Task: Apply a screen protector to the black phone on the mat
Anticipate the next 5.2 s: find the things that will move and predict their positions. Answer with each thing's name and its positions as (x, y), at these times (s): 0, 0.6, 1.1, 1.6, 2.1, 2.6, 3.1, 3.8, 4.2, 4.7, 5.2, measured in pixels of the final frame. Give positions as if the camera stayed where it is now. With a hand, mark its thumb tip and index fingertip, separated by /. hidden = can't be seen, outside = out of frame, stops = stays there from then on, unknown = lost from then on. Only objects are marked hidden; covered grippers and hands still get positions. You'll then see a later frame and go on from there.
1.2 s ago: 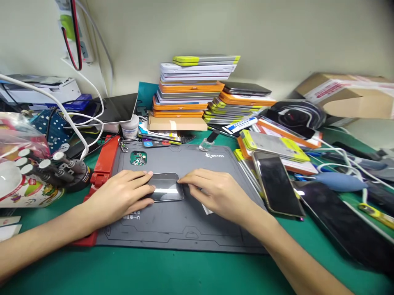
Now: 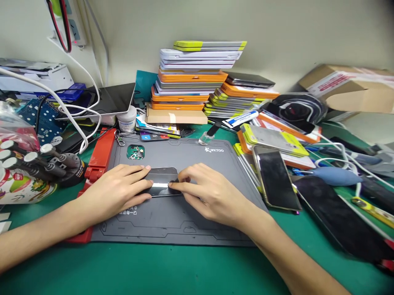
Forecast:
left hand: (146, 199)/(152, 184) (146, 199)/(151, 184) (146, 199)/(152, 184) (147, 199)/(151, 184) (146, 199)/(151, 184) (147, 200)/(152, 184) (147, 200)/(152, 184) (146, 200)/(152, 184) (146, 199)/(152, 184) (140, 187)/(151, 181) (135, 175)/(142, 160)
right hand: (184, 187)/(171, 187) (193, 178)/(180, 178) (188, 186)/(175, 187) (188, 187)/(176, 187) (191, 185)/(178, 186) (190, 195)/(176, 194) (197, 186)/(183, 186) (195, 198)/(183, 199) (194, 189)/(183, 188) (194, 197)/(184, 198) (201, 171)/(189, 168)

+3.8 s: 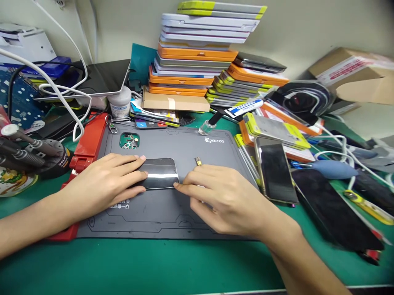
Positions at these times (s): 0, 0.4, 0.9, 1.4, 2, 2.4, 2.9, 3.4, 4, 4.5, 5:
smartphone with black screen and pale green back: (148, 174) (148, 174) (148, 174) (148, 174) (149, 172) (150, 173) (148, 182) (149, 193) (150, 198) stops
left hand: (139, 193)/(146, 176) (138, 192)/(146, 176) (131, 179)/(145, 173) (126, 166)/(135, 150) (140, 196)/(143, 151) (139, 197)/(144, 154) (145, 194)/(137, 182) (141, 211)/(148, 189) (129, 215)/(159, 196) (129, 212)/(163, 195) (128, 212)/(165, 189)
right hand: (192, 192)/(178, 192) (190, 182)/(179, 181) (191, 191)/(179, 191) (199, 162)/(186, 159) (182, 161)/(174, 157) (181, 162)/(168, 159) (183, 181)/(166, 178) (188, 201)/(162, 191) (188, 204)/(166, 200) stops

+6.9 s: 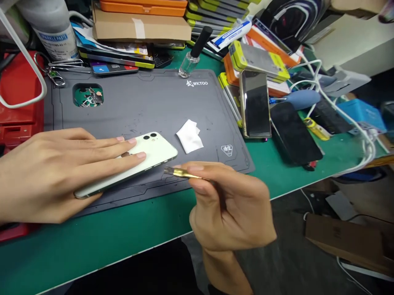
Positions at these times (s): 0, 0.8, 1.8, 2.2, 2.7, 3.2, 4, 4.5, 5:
smartphone with black screen and pale green back: (128, 162) (128, 164) (128, 163) (127, 164) (126, 162) (128, 162) (127, 161) (125, 161) (120, 164)
small gold-handled blade tool: (180, 173) (166, 176) (157, 176) (148, 179) (159, 171) (174, 166) (137, 178) hidden hidden
left hand: (91, 184)/(136, 162) (97, 185)/(140, 165) (97, 186)/(134, 167) (99, 183)/(135, 168) (98, 185)/(138, 167) (99, 179)/(139, 164) (100, 183)/(135, 164) (97, 184)/(129, 160) (96, 181)/(130, 158)
right hand: (190, 173)/(186, 173) (173, 182)/(174, 181) (160, 179)/(165, 182) (158, 178)/(159, 177) (168, 173)/(170, 175) (171, 174)/(176, 176) (155, 179)/(152, 179) unknown

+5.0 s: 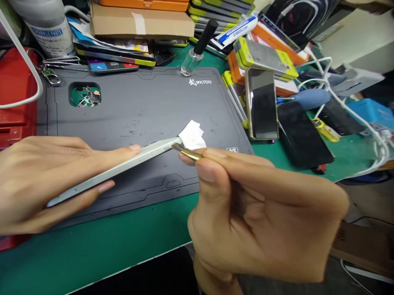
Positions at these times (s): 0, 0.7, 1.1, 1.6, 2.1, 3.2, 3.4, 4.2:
smartphone with black screen and pale green back: (117, 170) (116, 170) (117, 169) (119, 170) (115, 176) (103, 155) (103, 136) (98, 135)
small gold-handled blade tool: hidden (170, 155) (130, 180) (187, 142) (192, 168) (186, 168) (162, 182) hidden
left hand: (92, 188)/(128, 164) (93, 189)/(127, 163) (98, 193)/(131, 160) (99, 195)/(130, 166) (92, 194)/(133, 169) (95, 181)/(110, 144) (84, 135)/(80, 96) (101, 164)/(94, 121)

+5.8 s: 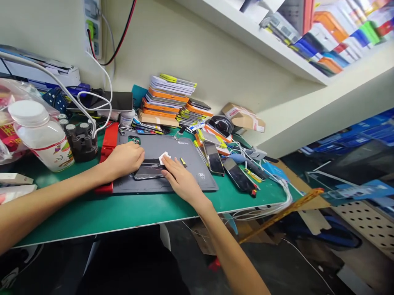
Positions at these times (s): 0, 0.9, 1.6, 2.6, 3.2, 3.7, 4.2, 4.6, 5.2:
small white cleaning wipe: (164, 158) (165, 168) (134, 164) (164, 155) (168, 164) (186, 160) (190, 161) stops
left hand: (151, 163)/(137, 158) (151, 145)/(143, 154) (150, 139)/(144, 152) (151, 139)/(144, 153) (151, 139)/(144, 153) (154, 155)/(145, 154) (156, 170)/(147, 163) (156, 161)/(144, 163) (158, 155)/(142, 161)
right hand: (163, 174)/(160, 160) (155, 190)/(163, 172) (123, 185)/(133, 166) (153, 174)/(162, 162) (167, 174)/(166, 166) (195, 158)/(192, 154) (178, 165)/(176, 159) (177, 175)/(173, 171) (177, 176)/(174, 172)

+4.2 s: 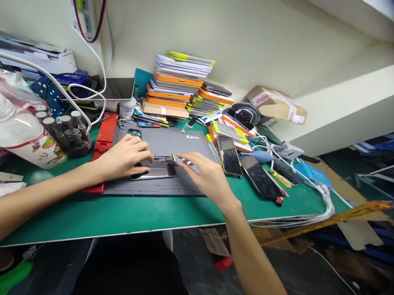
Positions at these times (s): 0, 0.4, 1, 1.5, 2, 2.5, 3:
left hand: (152, 169)/(145, 160) (152, 159)/(142, 159) (154, 152)/(139, 156) (153, 181)/(149, 160) (153, 177)/(153, 158) stops
right hand: (180, 163)/(177, 155) (177, 175)/(174, 169) stops

